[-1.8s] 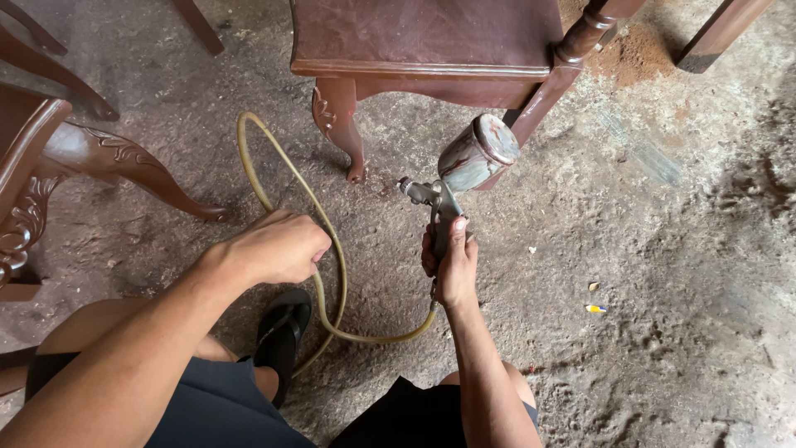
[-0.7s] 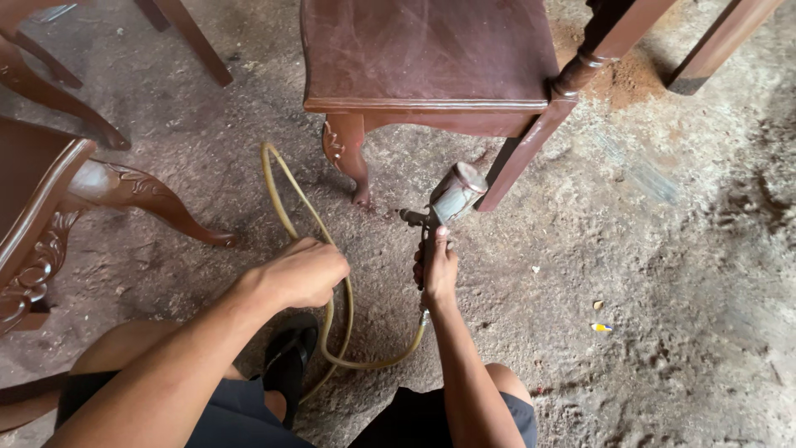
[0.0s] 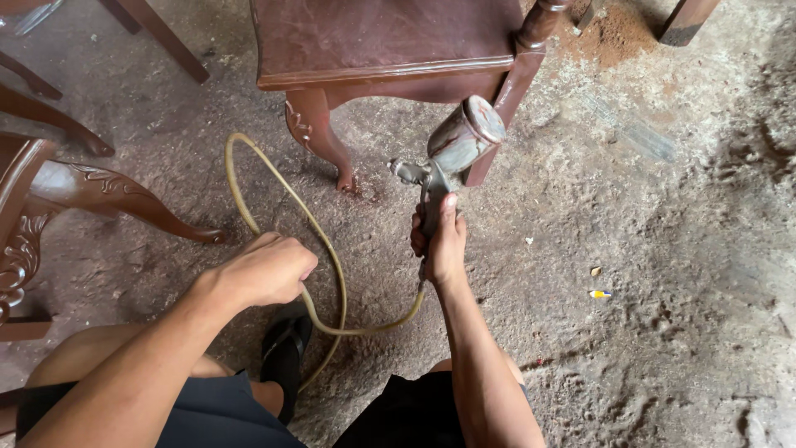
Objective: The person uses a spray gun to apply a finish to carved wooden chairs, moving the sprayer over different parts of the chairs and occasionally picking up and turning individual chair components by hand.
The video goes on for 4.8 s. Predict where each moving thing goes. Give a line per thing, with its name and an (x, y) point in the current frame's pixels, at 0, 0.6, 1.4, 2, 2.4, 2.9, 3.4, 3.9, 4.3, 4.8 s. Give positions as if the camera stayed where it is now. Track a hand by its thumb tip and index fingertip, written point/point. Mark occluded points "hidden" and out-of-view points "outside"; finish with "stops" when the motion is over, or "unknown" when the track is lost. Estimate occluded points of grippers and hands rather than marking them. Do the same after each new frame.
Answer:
metal spray gun with paint cup: (438, 175) (423, 194) (394, 209) (495, 206) (549, 217) (531, 219) (516, 224) (485, 236) (556, 223) (508, 228)
yellow air hose: (305, 294) (323, 306) (333, 272) (361, 269) (386, 269) (387, 273) (385, 287) (378, 312) (385, 275) (372, 308)
left hand: (287, 279)/(290, 284) (305, 288)/(307, 296) (322, 258)/(326, 255) (339, 255)/(337, 253) (357, 251)/(361, 257) (369, 258)/(365, 258) (368, 263)/(364, 263) (378, 280)/(373, 281) (365, 252)/(362, 252) (373, 269)/(368, 275)
right hand: (456, 197)/(421, 217) (432, 195)/(417, 220) (396, 287)/(410, 248) (476, 266)/(489, 252) (524, 273)/(530, 259) (511, 270)/(519, 262) (500, 265)/(505, 262) (469, 256)/(481, 266) (526, 279)/(530, 264) (490, 249)/(498, 258)

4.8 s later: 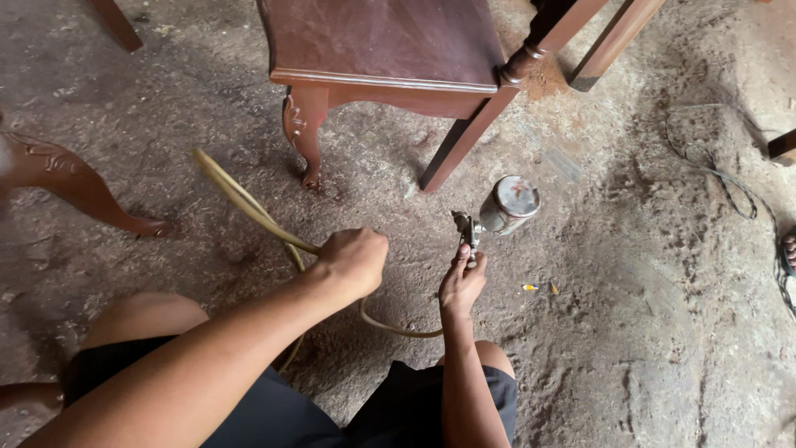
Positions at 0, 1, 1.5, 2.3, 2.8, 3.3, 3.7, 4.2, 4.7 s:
metal spray gun with paint cup: (478, 229) (443, 215) (467, 222) (431, 228) (478, 227) (430, 221) (480, 219) (452, 223) (423, 172)
yellow air hose: (363, 304) (344, 317) (353, 304) (340, 302) (349, 295) (337, 292) (349, 286) (336, 287) (346, 283)
left hand: (363, 265)/(358, 271) (358, 267)/(351, 271) (349, 270)/(344, 267) (342, 269)/(338, 268) (336, 269)/(333, 268) (327, 265)/(326, 263) (331, 269)/(325, 266) (328, 263)/(321, 258) (333, 262)/(328, 254)
right hand: (464, 247)/(466, 257) (431, 236)/(442, 247) (452, 252)/(455, 251) (431, 277)/(423, 267) (466, 273)/(457, 261) (432, 277)/(425, 262) (463, 266)/(457, 252) (446, 283)/(439, 265) (452, 217)/(419, 229)

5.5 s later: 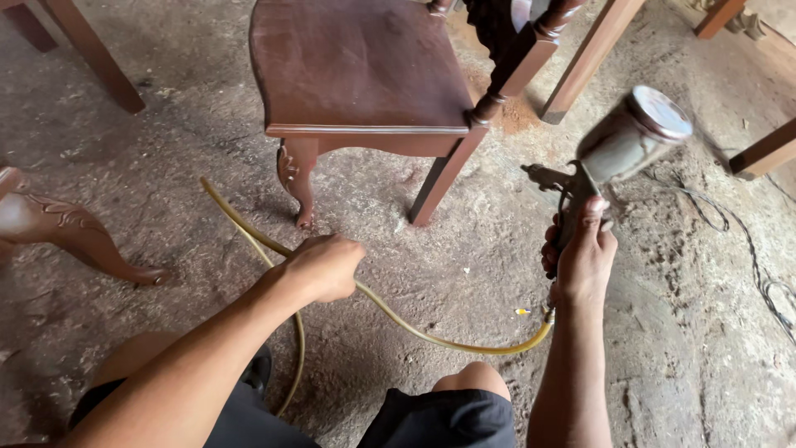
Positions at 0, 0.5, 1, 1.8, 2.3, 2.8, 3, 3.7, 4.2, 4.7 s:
metal spray gun with paint cup: (585, 182) (534, 233) (484, 243) (528, 212) (581, 194) (599, 126) (552, 63) (612, 21) (625, 12) outside
yellow air hose: (363, 287) (353, 296) (344, 312) (357, 295) (359, 287) (363, 276) (348, 289) (242, 230) (486, 143) (567, 91)
left hand: (333, 279)/(338, 271) (334, 282)/(328, 281) (332, 293)/(327, 294) (331, 286)/(331, 286) (330, 279)/(334, 278) (326, 276)/(330, 276) (316, 289)/(321, 289) (221, 234)/(218, 220) (467, 132)/(459, 124) (543, 81)/(532, 68)
right hand: (601, 198)/(556, 222) (548, 248)/(510, 259) (491, 251)/(469, 269) (519, 251)/(511, 251) (575, 226)/(552, 229) (582, 183)/(567, 174) (539, 105)/(535, 125) (648, 22)/(558, 90) (694, 16)/(609, 96) outside

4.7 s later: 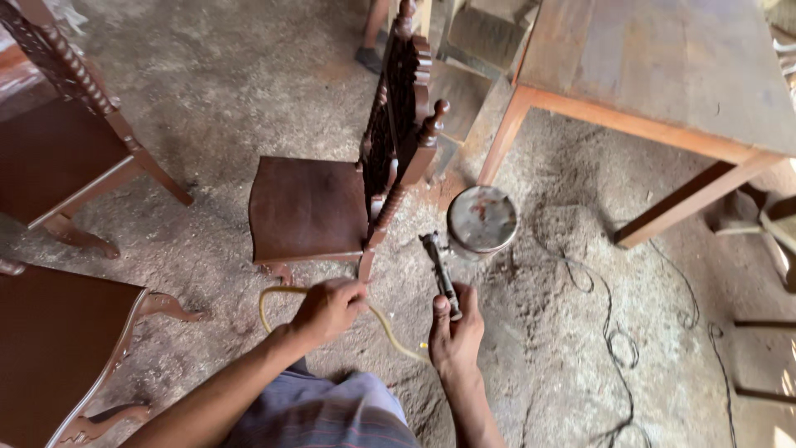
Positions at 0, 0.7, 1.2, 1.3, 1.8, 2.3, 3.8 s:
carved dark brown wooden chair: (352, 205) (343, 183) (371, 186) (372, 186) (325, 169) (294, 167) (258, 175)
left hand: (366, 304)/(360, 300) (360, 182)/(355, 171) (377, 60)/(386, 76) (372, 59)/(387, 73) (298, 49)/(339, 54) (221, 30)/(242, 46) (209, 307)/(220, 318)

